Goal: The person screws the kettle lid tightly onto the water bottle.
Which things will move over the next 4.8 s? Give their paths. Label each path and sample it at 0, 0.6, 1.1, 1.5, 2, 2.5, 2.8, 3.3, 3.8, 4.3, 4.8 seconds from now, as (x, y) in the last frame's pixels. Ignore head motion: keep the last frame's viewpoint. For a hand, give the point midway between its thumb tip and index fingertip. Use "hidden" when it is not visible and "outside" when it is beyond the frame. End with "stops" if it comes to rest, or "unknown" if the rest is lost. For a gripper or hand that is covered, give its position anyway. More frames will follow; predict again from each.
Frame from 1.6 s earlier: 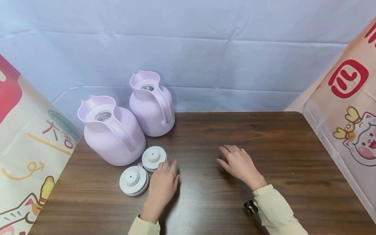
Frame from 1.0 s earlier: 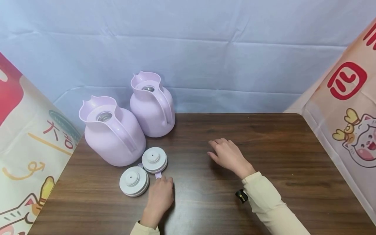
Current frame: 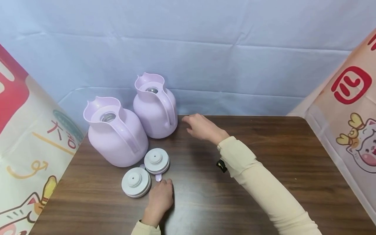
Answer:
lilac thermos kettle: (155, 110) (155, 110) (154, 111) (156, 111) (158, 113) (158, 113) (160, 114) (170, 117) (188, 123) (209, 129) (225, 132)
right hand: (189, 125) (178, 118) (177, 116) (178, 118) (180, 119) (177, 118) (179, 120) (190, 125) (210, 134) (234, 145) (248, 153)

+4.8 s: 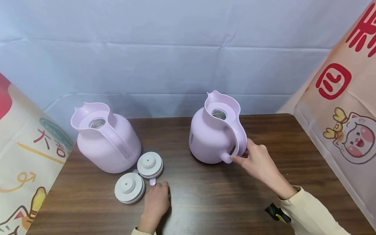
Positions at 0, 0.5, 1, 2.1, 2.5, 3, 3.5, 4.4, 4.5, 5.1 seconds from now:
white and lilac kettle lid: (150, 165) (150, 165) (150, 165) (152, 165) (151, 165) (152, 165) (152, 165) (155, 162) (156, 160) (160, 152)
left hand: (172, 192) (173, 191) (172, 188) (165, 165) (164, 164) (163, 163) (162, 162) (165, 158) (165, 157) (169, 148)
right hand: (239, 152) (239, 152) (234, 150) (235, 159) stops

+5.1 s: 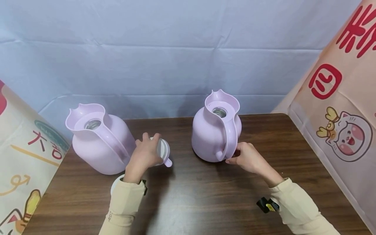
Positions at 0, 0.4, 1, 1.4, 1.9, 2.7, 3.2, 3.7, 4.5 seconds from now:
white and lilac kettle lid: (157, 152) (161, 143) (169, 131) (175, 124) (179, 120) (187, 111) (199, 99) (215, 92) (229, 96)
left hand: (165, 148) (170, 141) (177, 130) (184, 124) (187, 120) (197, 112) (208, 100) (224, 92) (237, 95)

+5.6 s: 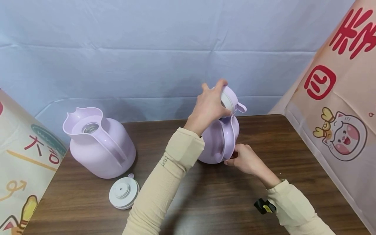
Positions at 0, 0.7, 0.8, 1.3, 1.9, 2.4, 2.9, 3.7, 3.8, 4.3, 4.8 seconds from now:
left hand: (232, 99) (229, 100) (229, 99) (233, 97) (229, 103) stops

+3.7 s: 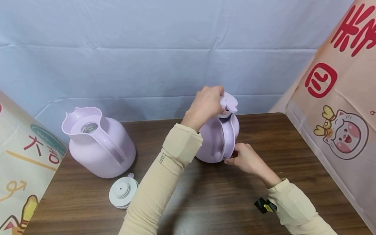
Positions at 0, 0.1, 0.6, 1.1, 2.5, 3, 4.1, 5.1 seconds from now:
left hand: (228, 105) (229, 104) (227, 105) (227, 104) (223, 106) (222, 105) (222, 107) (209, 101)

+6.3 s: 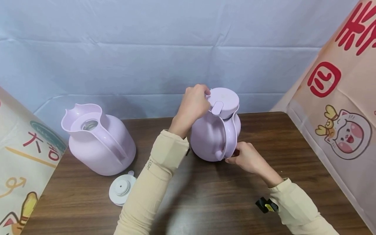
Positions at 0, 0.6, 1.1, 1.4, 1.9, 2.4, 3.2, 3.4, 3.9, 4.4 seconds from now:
left hand: (211, 97) (213, 92) (208, 96) (209, 97) (210, 93) (203, 92) (210, 96) (210, 95) (211, 91) (209, 94)

